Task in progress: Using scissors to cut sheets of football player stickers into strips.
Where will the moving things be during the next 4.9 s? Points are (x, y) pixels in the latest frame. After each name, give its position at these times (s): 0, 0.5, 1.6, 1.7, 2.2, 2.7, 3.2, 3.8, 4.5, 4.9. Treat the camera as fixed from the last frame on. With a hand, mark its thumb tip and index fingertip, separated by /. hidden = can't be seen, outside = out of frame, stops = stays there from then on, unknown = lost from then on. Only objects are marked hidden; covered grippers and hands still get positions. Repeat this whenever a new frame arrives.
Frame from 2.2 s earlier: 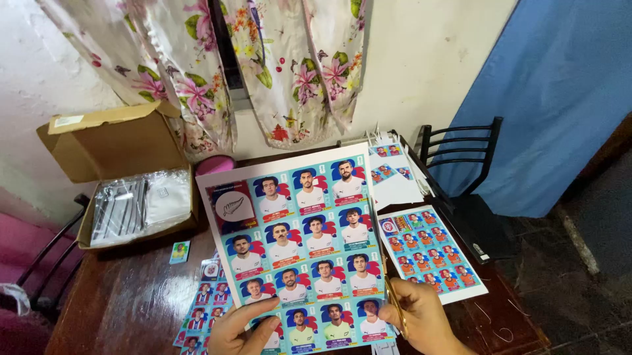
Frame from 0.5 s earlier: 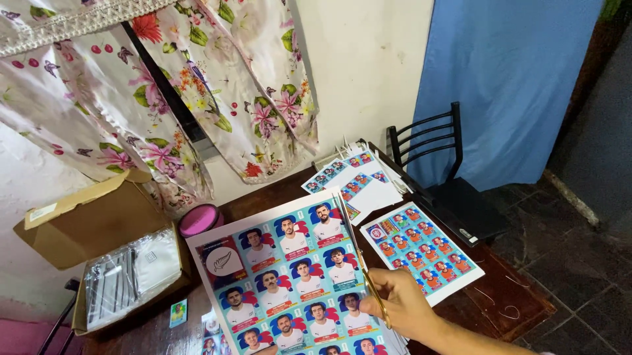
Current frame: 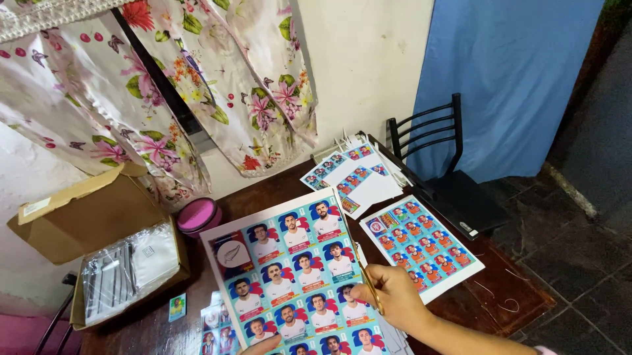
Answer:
gold-handled scissors: (365, 273) (360, 275) (370, 213) (372, 215) (365, 293) (366, 294) (365, 296) (368, 296) (371, 293) (375, 292)
sticker sheet of white-shirted players: hidden (306, 298) (283, 292) (278, 287) (214, 266) (222, 266) (228, 266) stops
right hand: (349, 293)/(357, 295) (351, 293)/(363, 301) (359, 258)/(366, 252) (363, 260)/(369, 256) (373, 344)/(379, 332) (383, 348)/(381, 331) (387, 348)/(381, 333) (386, 350)/(383, 335) (390, 347)/(392, 339) (388, 341)/(391, 339)

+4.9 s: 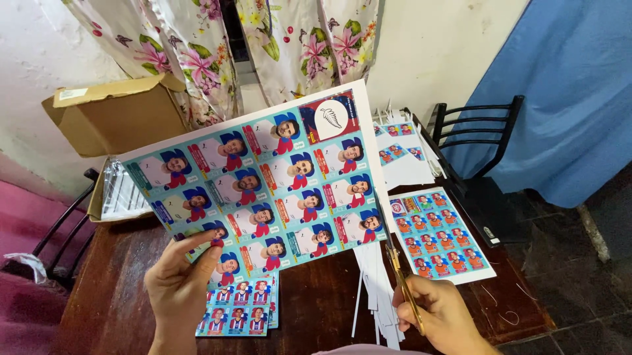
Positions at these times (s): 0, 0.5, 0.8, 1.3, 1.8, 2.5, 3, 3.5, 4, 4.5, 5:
gold-handled scissors: (394, 260) (391, 262) (389, 260) (394, 258) (393, 261) (392, 259) (398, 263) (406, 256) (404, 257) (402, 259) (403, 232)
sticker sheet of white-shirted players: (263, 193) (262, 194) (263, 200) (286, 226) (277, 226) (277, 229) (289, 237) (294, 248) (295, 248) (294, 246) (288, 246)
left hand: (219, 251)/(213, 234) (218, 254)/(211, 235) (216, 260)/(212, 243) (235, 275)/(233, 259) (229, 277)/(226, 262) (228, 279)/(226, 265) (235, 286)/(233, 270) (239, 290)/(238, 275) (239, 290)/(239, 276) (239, 289)/(239, 274) (237, 285)/(237, 270)
right hand: (396, 307)/(398, 307) (391, 308)/(400, 311) (414, 308)/(399, 307) (399, 296)/(378, 279) (388, 304)/(393, 299) (382, 302)/(396, 304) (400, 301)/(385, 285) (403, 290)/(383, 268) (396, 289)/(390, 278) (390, 289)/(397, 289) (392, 273)/(400, 277)

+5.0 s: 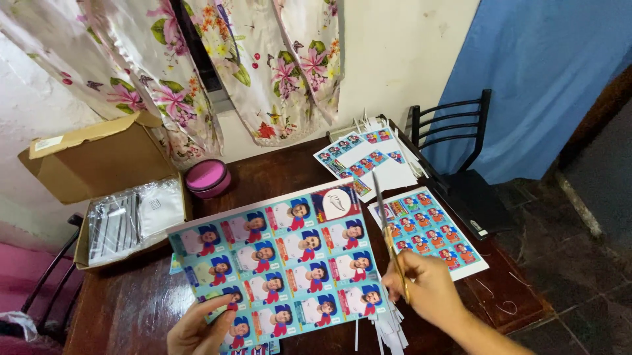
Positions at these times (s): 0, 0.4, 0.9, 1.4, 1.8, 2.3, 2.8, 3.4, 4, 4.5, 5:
gold-handled scissors: (389, 237) (394, 219) (405, 196) (395, 272) (385, 297) (383, 298) (382, 298) (383, 298) (382, 288) (376, 291) (375, 295)
sticker sheet of white-shirted players: (278, 266) (292, 275) (319, 232) (252, 195) (243, 197) (243, 197) (244, 198) (247, 198) (243, 199) (243, 207) (267, 237)
left hand: (231, 315)/(229, 300) (219, 299)/(226, 291) (256, 283)/(258, 269) (249, 272)/(240, 252) (239, 284)/(225, 262) (239, 284)/(226, 263) (241, 286)/(227, 264) (243, 285)/(230, 263) (242, 283)/(227, 263) (238, 288)/(224, 268) (251, 308)/(241, 286)
right hand: (384, 280)/(392, 282) (371, 251)/(378, 219) (386, 232)/(393, 228) (395, 307)/(394, 301) (401, 354)/(391, 337) (395, 352)/(392, 338) (396, 354)/(392, 339) outside/(392, 339) (382, 341)/(395, 338) (380, 343)/(397, 343) (385, 340)/(379, 329)

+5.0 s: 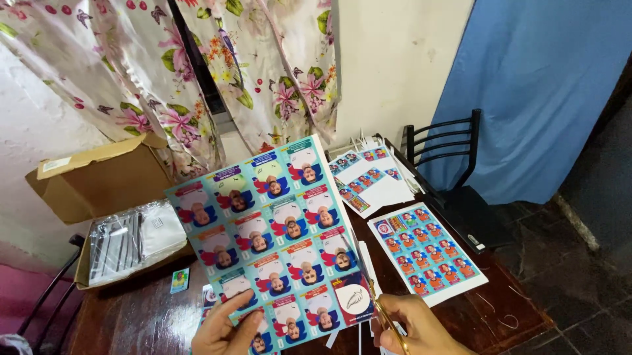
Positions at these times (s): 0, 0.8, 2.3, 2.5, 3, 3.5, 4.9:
gold-handled scissors: (374, 298) (374, 290) (376, 278) (376, 278) (375, 278) (379, 266) (376, 272)
sticker sheet of white-shirted players: (272, 247) (271, 251) (291, 268) (291, 268) (292, 269) (300, 274) (319, 292)
left hand: (256, 316)/(246, 294) (257, 318)/(250, 300) (272, 331)/(268, 312) (272, 331)/(268, 311) (271, 330)/(268, 312) (276, 337)/(269, 322) (294, 342)/(291, 323)
right hand: (384, 337)/(380, 333) (374, 337)/(388, 335) (372, 314)/(370, 309) (370, 314)/(372, 310) (368, 317)/(377, 313) (377, 299)/(362, 287) (362, 290)/(374, 299)

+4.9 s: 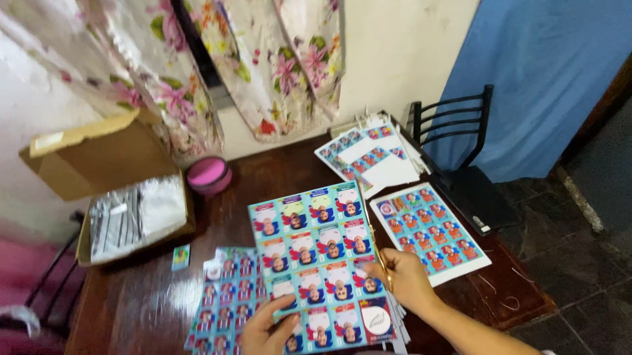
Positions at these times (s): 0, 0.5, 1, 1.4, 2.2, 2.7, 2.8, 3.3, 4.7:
gold-handled scissors: (378, 250) (420, 301) (438, 294) (474, 231) (457, 234) (552, 189) (558, 178) (462, 138) (415, 270)
sticker sheet of white-shirted players: (320, 268) (177, 309) outside stops
sticker sheet of orange-shirted players: (429, 234) (429, 234) (429, 234) (429, 234) (424, 226) (464, 207) (458, 211) (362, 250) (259, 207)
white paper strip: hidden (343, 288) (343, 288) (355, 285) (361, 309) stops
left hand: (295, 318)/(291, 299) (288, 309)/(258, 304) (320, 313)/(310, 298) (361, 316)/(346, 286) outside/(310, 335) (314, 307)/(314, 296) (320, 291)/(318, 277) (300, 301)/(302, 294) (221, 296)/(211, 281)
right hand: (363, 268)/(375, 277) (420, 327)/(429, 337) (435, 320)/(446, 336) (459, 255)/(485, 256) (459, 253)/(479, 247) (532, 204)/(547, 201) (530, 197)/(543, 192) (438, 171)/(450, 162) (428, 319)/(421, 312)

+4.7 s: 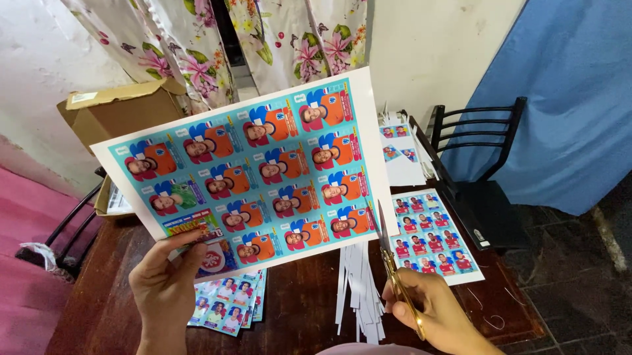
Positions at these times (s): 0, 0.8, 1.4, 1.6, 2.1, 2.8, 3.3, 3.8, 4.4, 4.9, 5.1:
sticker sheet of orange-shirted players: (252, 177) (253, 181) (252, 181) (251, 180) (251, 190) (273, 225) (271, 227) (271, 225) (281, 247) stops
left hand: (203, 250)/(196, 234) (201, 254)/(196, 239) (201, 253)/(194, 237) (200, 253)/(193, 237) (200, 256)/(194, 239) (215, 281)/(212, 265) (213, 286)/(210, 269) (214, 284)/(210, 270) (222, 294)/(221, 281) (225, 297)/(223, 285) (225, 297)/(225, 284)
right hand: (390, 307)/(389, 302) (394, 308)/(391, 302) (387, 312)/(395, 313) (386, 311)/(396, 315) (386, 312)/(398, 315) (392, 307)/(374, 291) (377, 307)/(384, 305) (374, 306)/(386, 305) (392, 292)/(367, 273) (383, 288)/(370, 270) (381, 289)/(372, 272)

